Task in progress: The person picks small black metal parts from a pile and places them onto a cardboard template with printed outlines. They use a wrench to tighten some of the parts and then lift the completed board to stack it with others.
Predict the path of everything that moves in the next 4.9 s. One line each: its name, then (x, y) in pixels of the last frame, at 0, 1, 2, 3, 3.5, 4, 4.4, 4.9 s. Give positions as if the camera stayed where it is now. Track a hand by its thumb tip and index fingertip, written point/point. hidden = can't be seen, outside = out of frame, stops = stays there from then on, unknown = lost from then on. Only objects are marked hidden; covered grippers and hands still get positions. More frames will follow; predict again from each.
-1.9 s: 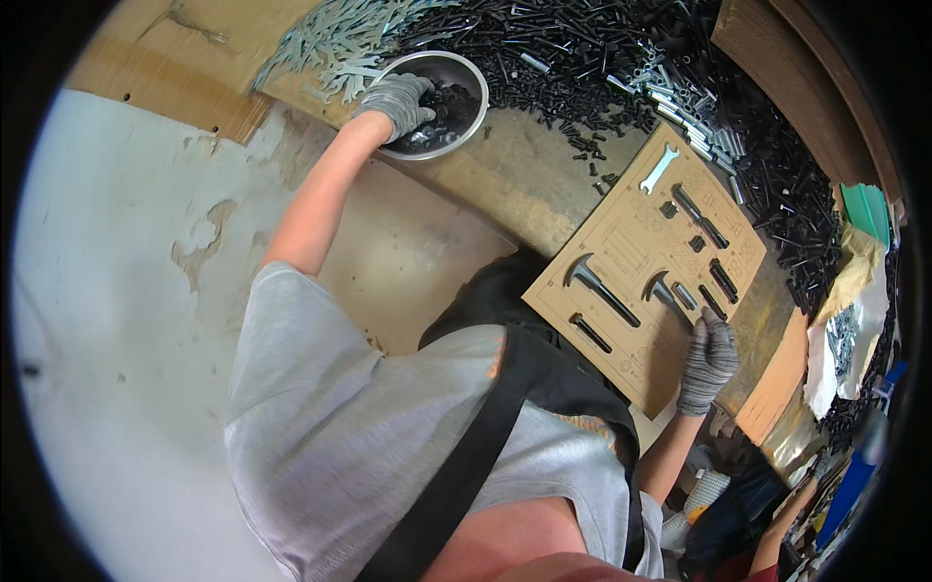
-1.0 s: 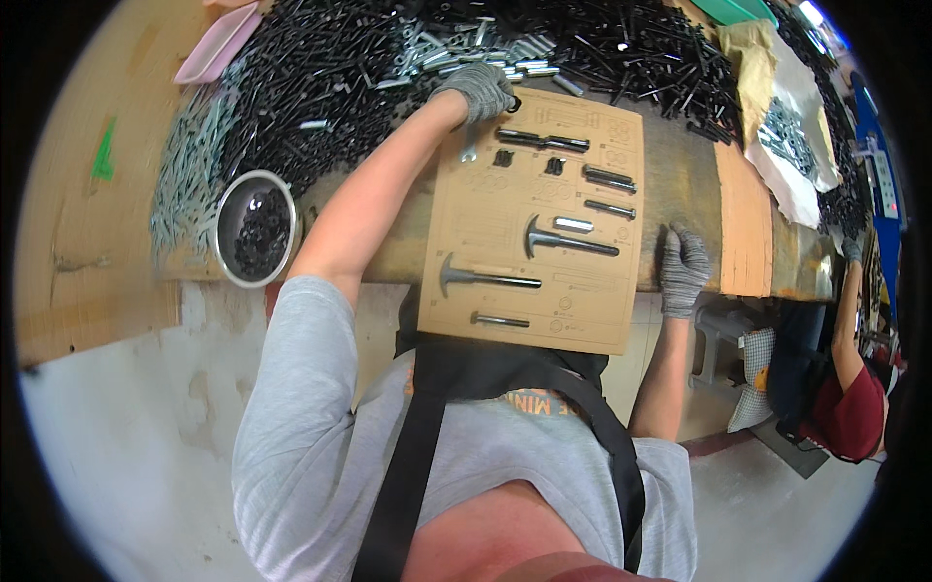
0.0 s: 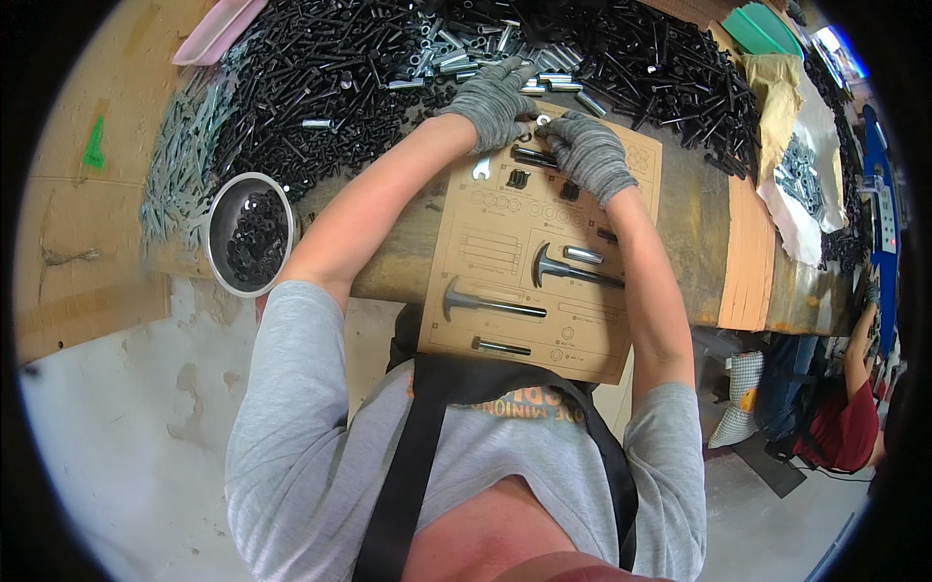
cardboard template filled with hardware: (539, 244) (539, 244) (547, 243) (559, 248) (648, 289) (717, 306) (739, 313) (836, 351)
bunch of black washers: (533, 128) hidden (772, 271) stops
left hand: (527, 125)/(531, 107) (528, 129)/(525, 116) (419, 292)/(415, 286) (438, 305)/(435, 302) (527, 309)/(524, 306) (655, 324)/(646, 320) (687, 347)/(676, 345) (671, 248)/(666, 228)
right hand: (550, 136)/(544, 130) (542, 130)/(545, 124) (625, 354)/(628, 348) (636, 325)/(634, 325) (687, 357)/(685, 355) (731, 371)/(729, 368) (732, 404)/(718, 406) (635, 308)/(628, 319)

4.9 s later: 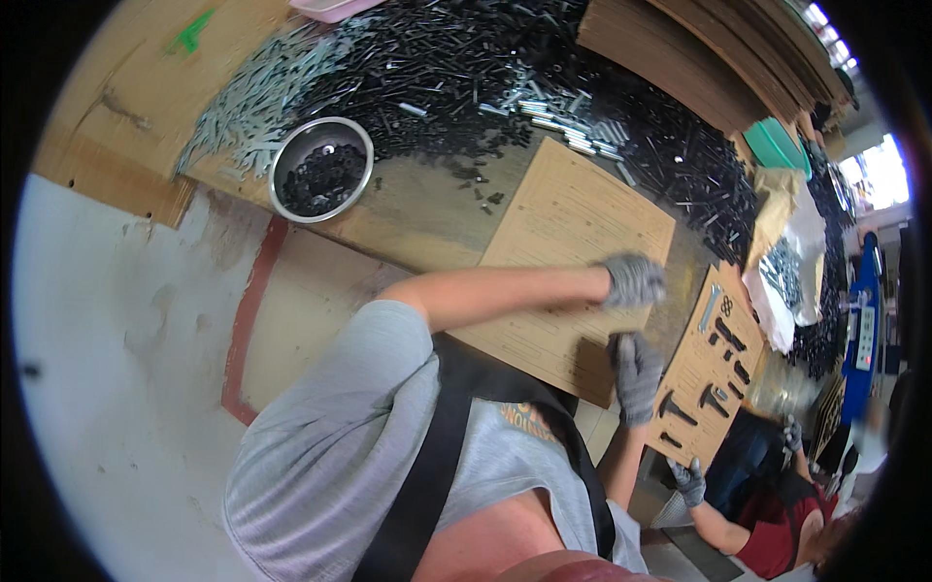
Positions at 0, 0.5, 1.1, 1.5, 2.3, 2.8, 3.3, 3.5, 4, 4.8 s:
pair of black bolts: hidden hidden hidden hidden hidden hidden hidden hidden (578, 232) (619, 230)
left hand: (660, 297)/(659, 285) (455, 98)/(464, 76) (559, 206)/(555, 195) (574, 194)/(576, 186) (461, 97)/(454, 81) (445, 107)/(431, 96) (442, 118)/(427, 101) (433, 115)/(423, 103) (565, 239)/(554, 226) (573, 204)/(573, 182)
right hand: (623, 335)/(614, 347) (536, 247)/(538, 245) (577, 210)/(563, 201) (591, 222)/(597, 216) (591, 210)/(608, 198) (599, 208)/(608, 197) (600, 207)/(606, 198) (605, 204)/(611, 198) (593, 239)/(580, 238) (613, 236)/(619, 226)

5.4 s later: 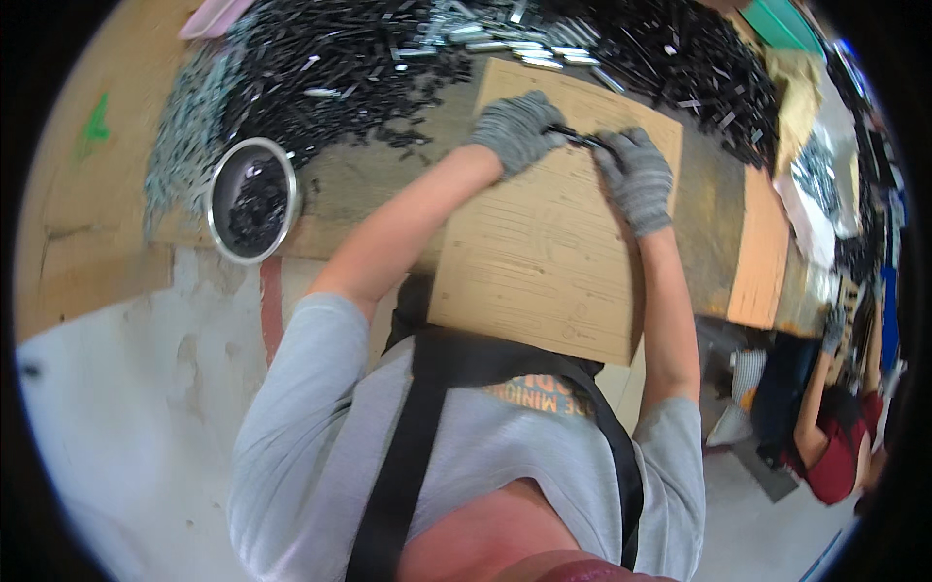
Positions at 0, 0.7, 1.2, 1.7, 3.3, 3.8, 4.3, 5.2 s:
bunch of small black screws: hidden hidden hidden (587, 205) (589, 170) (591, 168) stops
left hand: (563, 144)/(557, 123) (429, 121)/(382, 91) (385, 110)/(384, 108) (581, 214)/(574, 193) (546, 226)/(553, 221) (558, 175)/(554, 170) (576, 177)/(570, 159) (586, 173)/(583, 155)
right hand: (598, 151)/(603, 138) (683, 174)/(689, 164) (798, 232)/(798, 221) (609, 200)/(609, 184) (577, 222)/(581, 211) (608, 166)/(603, 155) (600, 164)/(596, 154) (601, 171)/(607, 153)

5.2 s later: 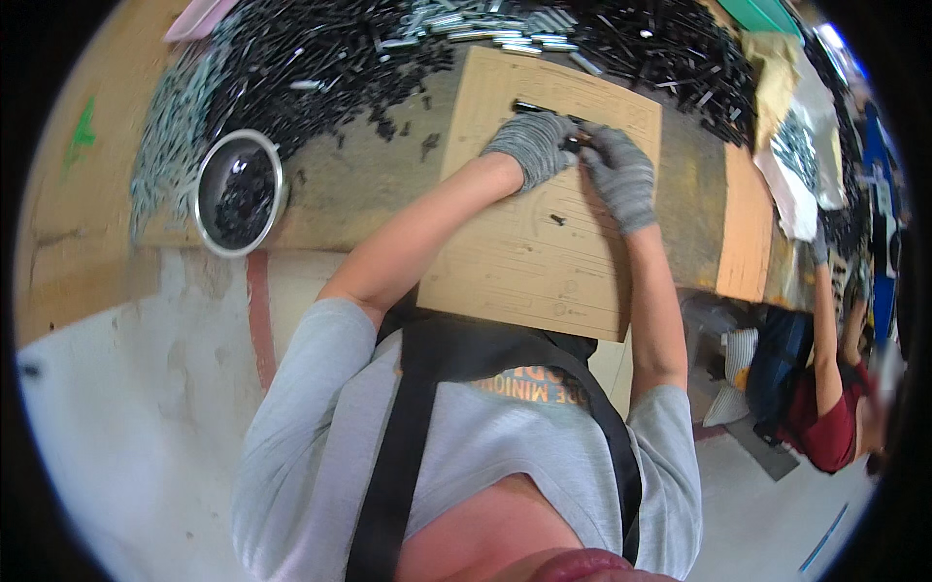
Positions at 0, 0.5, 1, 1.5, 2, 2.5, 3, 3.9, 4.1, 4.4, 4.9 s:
left hand: (568, 155)/(565, 137) (437, 150)/(410, 149) (509, 142)/(507, 129) (427, 147)/(425, 140) (436, 143)/(430, 139) (509, 142)/(505, 127) (517, 142)/(519, 123) (513, 142)/(507, 130) (554, 157)/(554, 131) (565, 156)/(561, 136) (580, 140)/(578, 133)
right hand: (583, 152)/(588, 135) (566, 211)/(569, 203) (532, 135)/(530, 126) (430, 150)/(447, 136) (528, 118)/(523, 109) (537, 130)/(536, 121) (537, 131)/(538, 127) (586, 145)/(589, 142) (598, 167)/(602, 162) (579, 155)/(582, 148) (586, 154)/(590, 148)

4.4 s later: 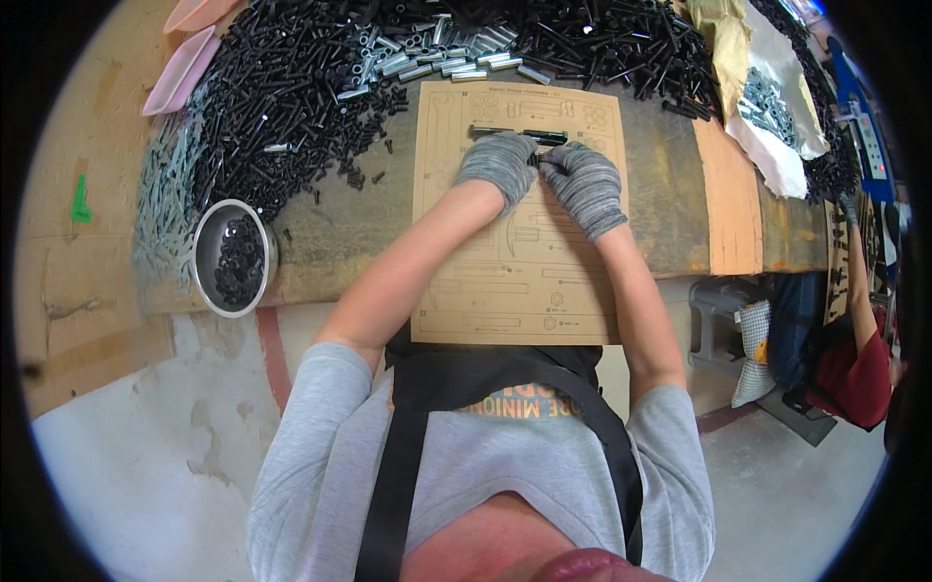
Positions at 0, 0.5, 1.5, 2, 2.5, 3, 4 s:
flat silver wrenches: hidden hidden hidden hidden (509, 81) (538, 166) (507, 140)
left hand: (532, 171)/(526, 151) (543, 152)/(542, 145) (195, 170)/(190, 169) (152, 146)/(152, 145) (455, 101)/(465, 96) (535, 145)/(552, 168) (503, 148)/(523, 148)
right hand: (546, 168)/(549, 159) (553, 165)/(556, 158) (847, 227)/(848, 213) (720, 131)/(709, 112) (501, 99)/(504, 66) (548, 157)/(537, 153) (517, 152)/(514, 134)

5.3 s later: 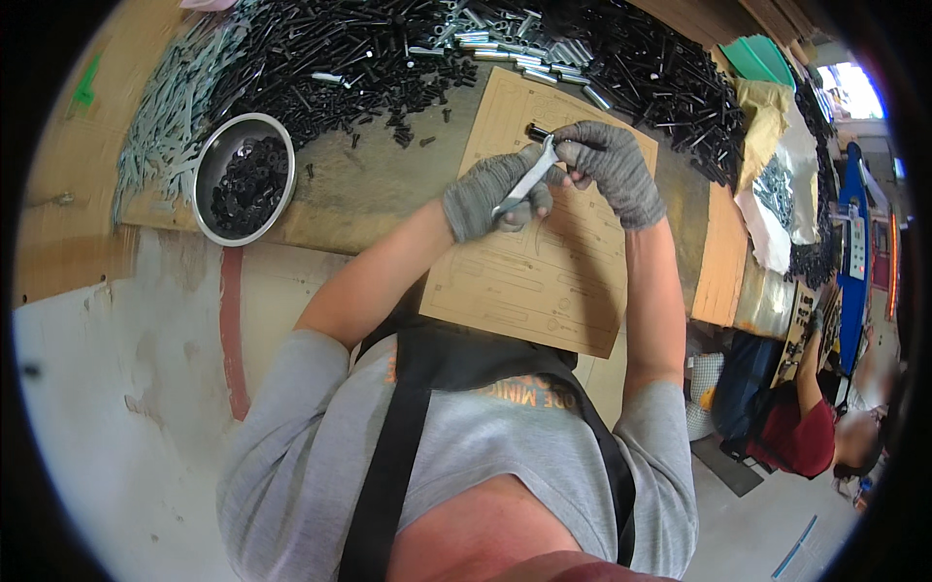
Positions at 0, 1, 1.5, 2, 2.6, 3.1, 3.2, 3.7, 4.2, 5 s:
flat silver wrenches: (527, 178) (500, 123) stops
pair of long black bolts: hidden hidden hidden (687, 178) (614, 185) (614, 200) (616, 196) stops
left hand: (531, 140)/(559, 184) (503, 162)/(475, 145) (457, 142)/(458, 136) (460, 137)/(461, 133) (586, 173)/(587, 166) (597, 195)/(601, 180) (598, 194)/(602, 179) (602, 195)/(605, 181) (595, 209)/(593, 195) (580, 223)/(583, 201)
right hand: (559, 145)/(554, 136) (512, 96)/(517, 87) (701, 160)/(703, 157) (694, 196)/(700, 185) (635, 197)/(635, 188) (628, 219)/(637, 208) (628, 214)/(636, 204) (644, 200)/(648, 191) (674, 125)/(670, 115) (616, 226)/(619, 213)

